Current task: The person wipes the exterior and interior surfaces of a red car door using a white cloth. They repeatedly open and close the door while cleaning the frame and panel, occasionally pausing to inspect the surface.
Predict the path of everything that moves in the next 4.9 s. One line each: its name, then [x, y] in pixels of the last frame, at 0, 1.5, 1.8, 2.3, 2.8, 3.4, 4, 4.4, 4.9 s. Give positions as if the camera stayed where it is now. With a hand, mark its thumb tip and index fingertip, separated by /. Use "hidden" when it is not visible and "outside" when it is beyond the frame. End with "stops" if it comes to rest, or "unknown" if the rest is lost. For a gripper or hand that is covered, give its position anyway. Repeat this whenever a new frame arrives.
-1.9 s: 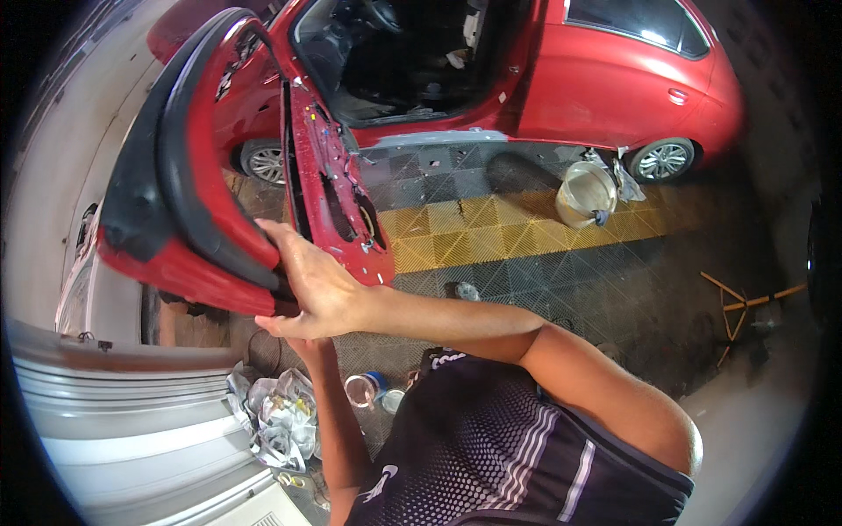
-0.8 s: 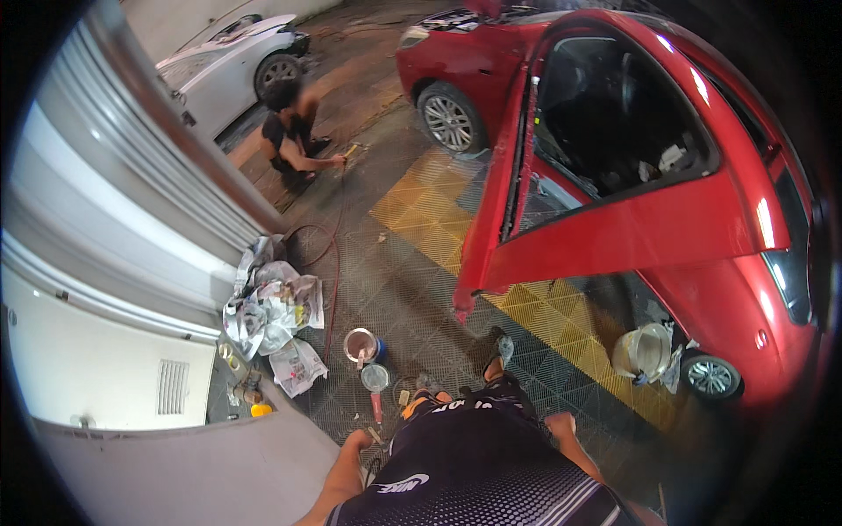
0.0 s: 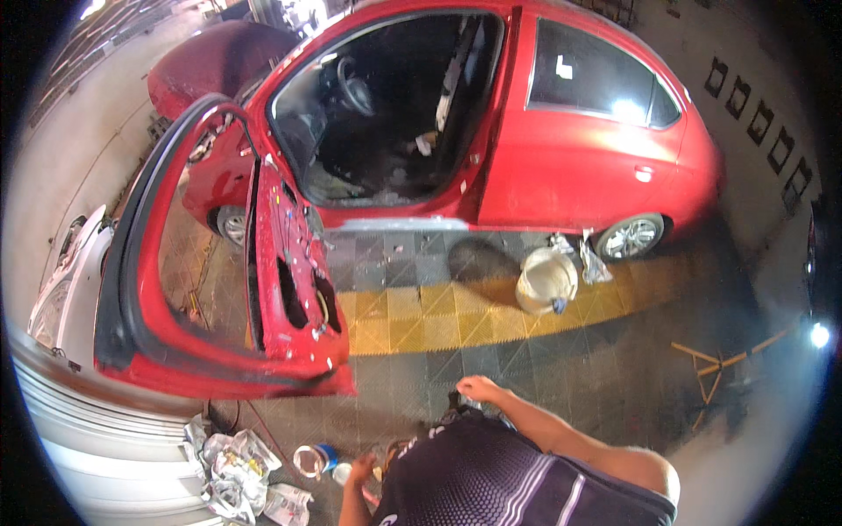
red car front door: [270, 256] [270, 256] [270, 256] [270, 256] [270, 256] [270, 256] [267, 237] [278, 232] [324, 200]
left hand: [370, 454]/[370, 456] outside outside [347, 495]/[348, 495] [248, 430]/[249, 431] [222, 372]/[222, 371] [213, 360]/[215, 360] [209, 345]/[210, 346] [240, 298]/[241, 298]
right hand: [458, 389]/[459, 389] [456, 396]/[458, 392] [407, 400]/[410, 398] [395, 378]/[400, 380] [440, 423]/[439, 428] [298, 411]/[303, 412] [283, 280]/[290, 292] [303, 271]/[304, 280] [388, 188]/[391, 199]

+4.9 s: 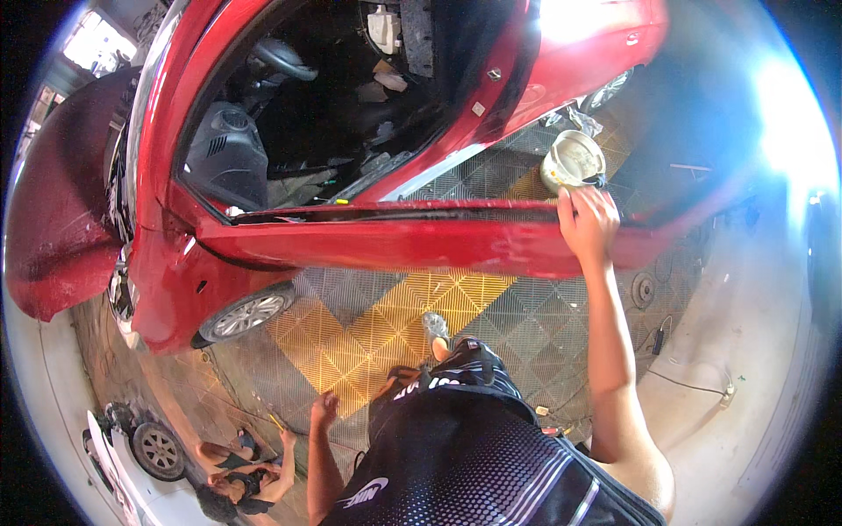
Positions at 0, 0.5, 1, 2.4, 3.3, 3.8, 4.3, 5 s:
red car front door: [414, 237] [389, 172] [389, 131] [383, 130] [380, 120] [380, 122] [368, 127] [356, 154]
left hand: [333, 397]/[331, 394] [332, 390]/[331, 389] [341, 383]/[341, 382] [524, 396]/[522, 399] [511, 399]/[508, 399] [505, 399]/[499, 399] [528, 392]/[526, 392] [526, 389]/[523, 394]
right hand: [565, 193]/[574, 205] [516, 82]/[522, 88] [458, 34]/[465, 43] [430, 20]/[434, 18] [434, 31]/[440, 30] [434, 35]/[438, 31] [438, 32]/[444, 29] [441, 27]/[448, 24]

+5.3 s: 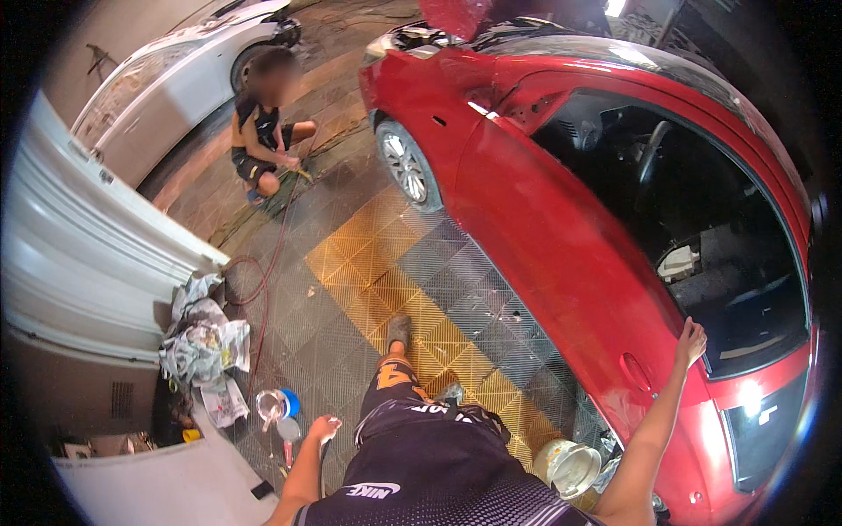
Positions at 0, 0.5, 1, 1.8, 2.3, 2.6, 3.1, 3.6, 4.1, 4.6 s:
left hand: [341, 423]/[335, 419] [328, 343]/[323, 341] [390, 228]/[388, 220] [406, 295]/[395, 291] [488, 313]/[470, 302] [462, 359]/[449, 339] [395, 306]/[390, 303] [346, 285]/[341, 285] [384, 330]/[378, 330] [388, 358]/[381, 361]
right hand: [689, 319]/[697, 322] [477, 406]/[482, 409] [475, 304]/[489, 286] [442, 371]/[448, 376] [429, 394]/[428, 407] [458, 389]/[453, 406] [449, 353]/[450, 355] [490, 317]/[492, 314] [595, 205]/[596, 198] [568, 196]/[566, 188]

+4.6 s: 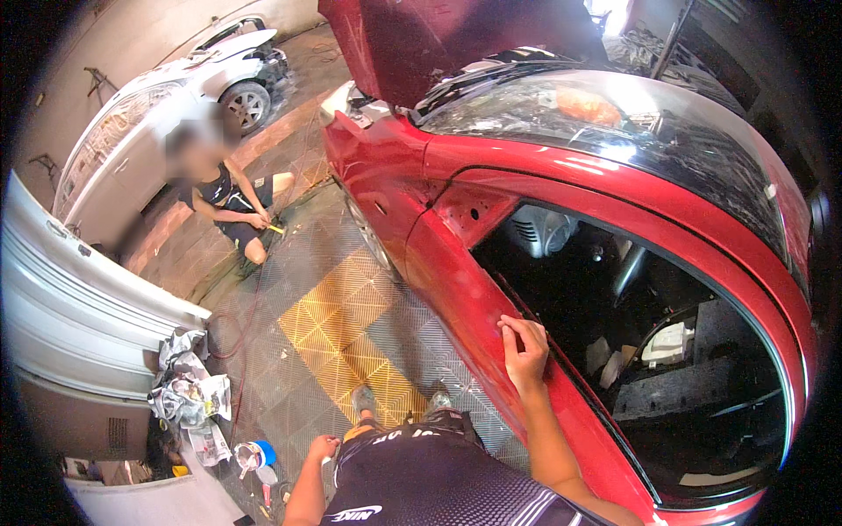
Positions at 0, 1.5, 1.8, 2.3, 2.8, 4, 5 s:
left hand: [340, 439]/[336, 439] [290, 436]/[290, 434] [303, 469]/[304, 469] [379, 494]/[382, 492] [398, 506]/[396, 506] outside outside
right hand: [508, 327]/[507, 319] [431, 409]/[436, 406] [413, 379]/[415, 377] [398, 354]/[401, 355] [362, 341]/[350, 335] [389, 408]/[390, 402] [263, 465]/[268, 461]

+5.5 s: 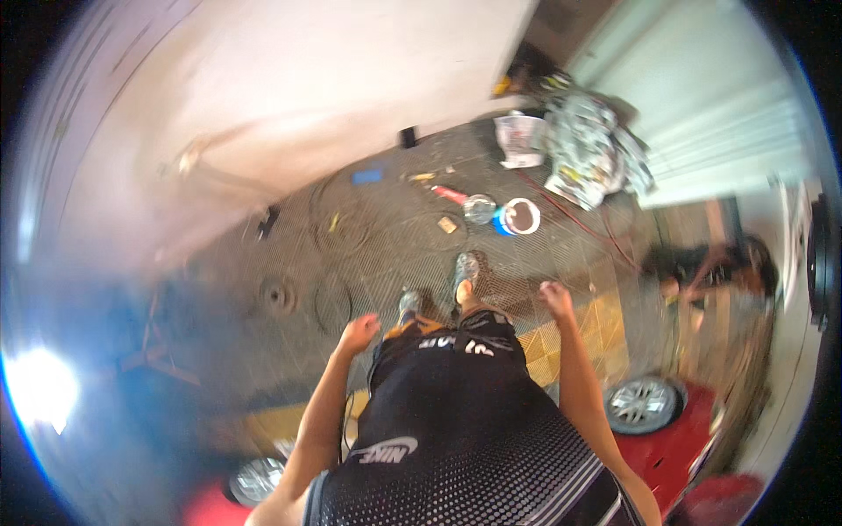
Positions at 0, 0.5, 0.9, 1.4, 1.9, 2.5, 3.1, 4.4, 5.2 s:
left hand: [380, 325]/[375, 317] [331, 284]/[327, 287] [445, 259]/[442, 256] [524, 288]/[524, 277] [590, 277]/[588, 268] [657, 423]/[644, 420] [592, 407]/[593, 402] outside outside
right hand: [544, 291]/[542, 291] [468, 435]/[465, 437] [514, 397]/[516, 391] outside outside outside [447, 498]/[448, 487] outside outside

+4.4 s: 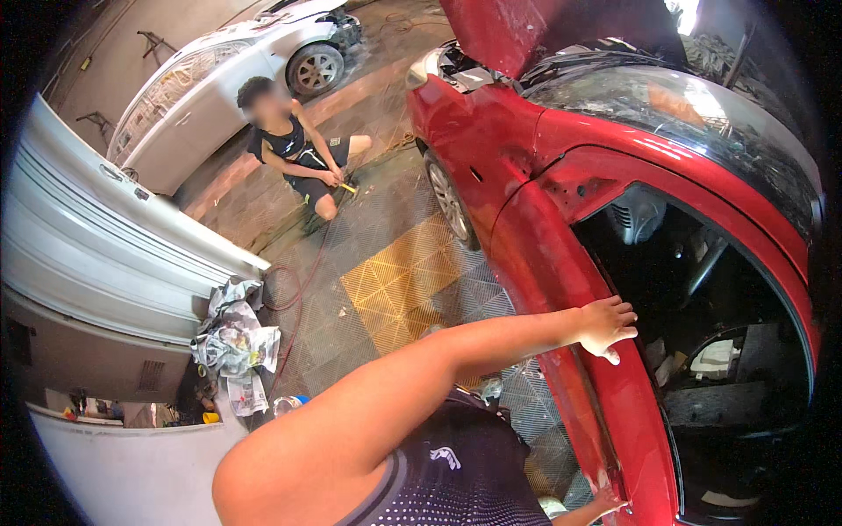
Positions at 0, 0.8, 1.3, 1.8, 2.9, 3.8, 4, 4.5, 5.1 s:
red car front door: [592, 355] [591, 349] [574, 356] [546, 375] [517, 402] [581, 357] [578, 353] [596, 353] [581, 353]
left hand: [613, 362]/[631, 333] [612, 362]/[635, 332] [585, 376]/[626, 351] [533, 394]/[582, 378] [510, 377]/[559, 368] [595, 358]/[627, 326] [593, 354]/[625, 322] [615, 359]/[636, 323] [623, 334]/[624, 311]
right hand: [638, 481]/[634, 471] [635, 484]/[632, 473] [607, 499]/[608, 487] outside/[548, 517] outside [619, 492]/[618, 483] [604, 496]/[602, 488] outside [675, 373]/[674, 365]

